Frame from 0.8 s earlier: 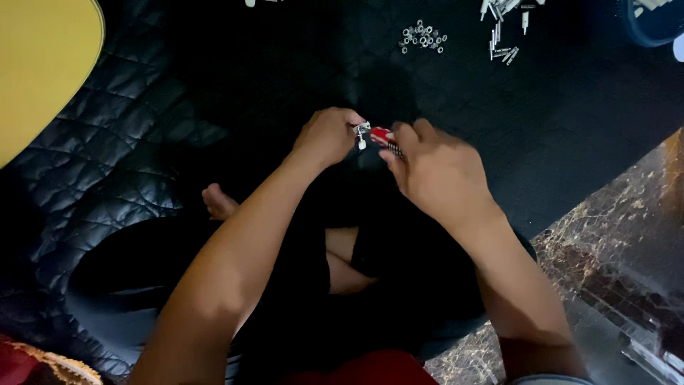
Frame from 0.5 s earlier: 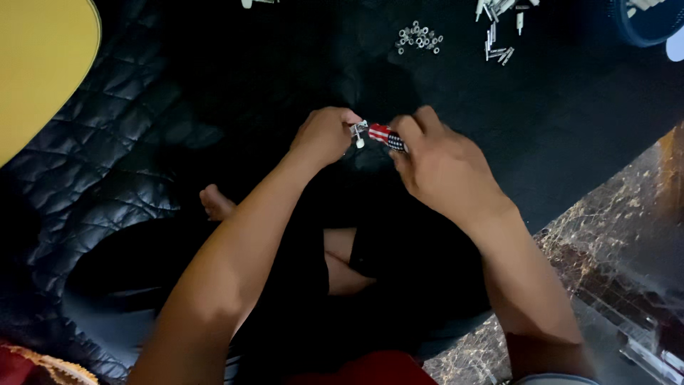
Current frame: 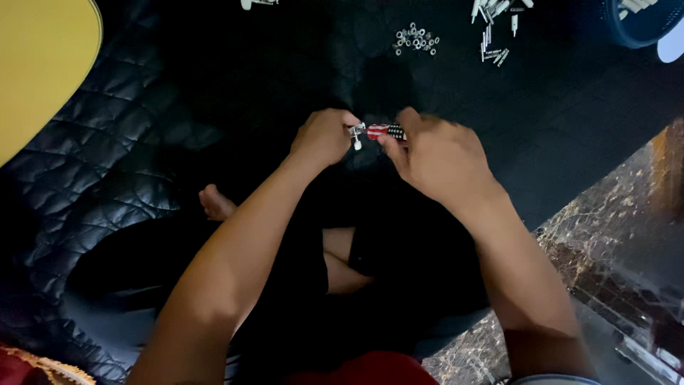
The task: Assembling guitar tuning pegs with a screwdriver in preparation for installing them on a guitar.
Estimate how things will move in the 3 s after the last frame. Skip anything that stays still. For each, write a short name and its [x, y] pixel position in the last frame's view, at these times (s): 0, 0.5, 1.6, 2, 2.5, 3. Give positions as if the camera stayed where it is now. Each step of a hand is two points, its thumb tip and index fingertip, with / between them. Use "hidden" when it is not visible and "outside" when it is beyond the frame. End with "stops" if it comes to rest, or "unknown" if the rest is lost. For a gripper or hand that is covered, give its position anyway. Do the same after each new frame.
metal tuning peg assembly with white knobs: [356, 134] [356, 130] outside outside hidden hidden
left hand: [345, 132]/[357, 130] [348, 128]/[356, 124] [377, 67]/[369, 16] [366, 109]/[358, 78] [366, 113]/[360, 82] [366, 120]/[360, 92]
right hand: [392, 141]/[404, 130] [385, 142]/[391, 128] [391, 1]/outside outside outside [416, 35]/outside

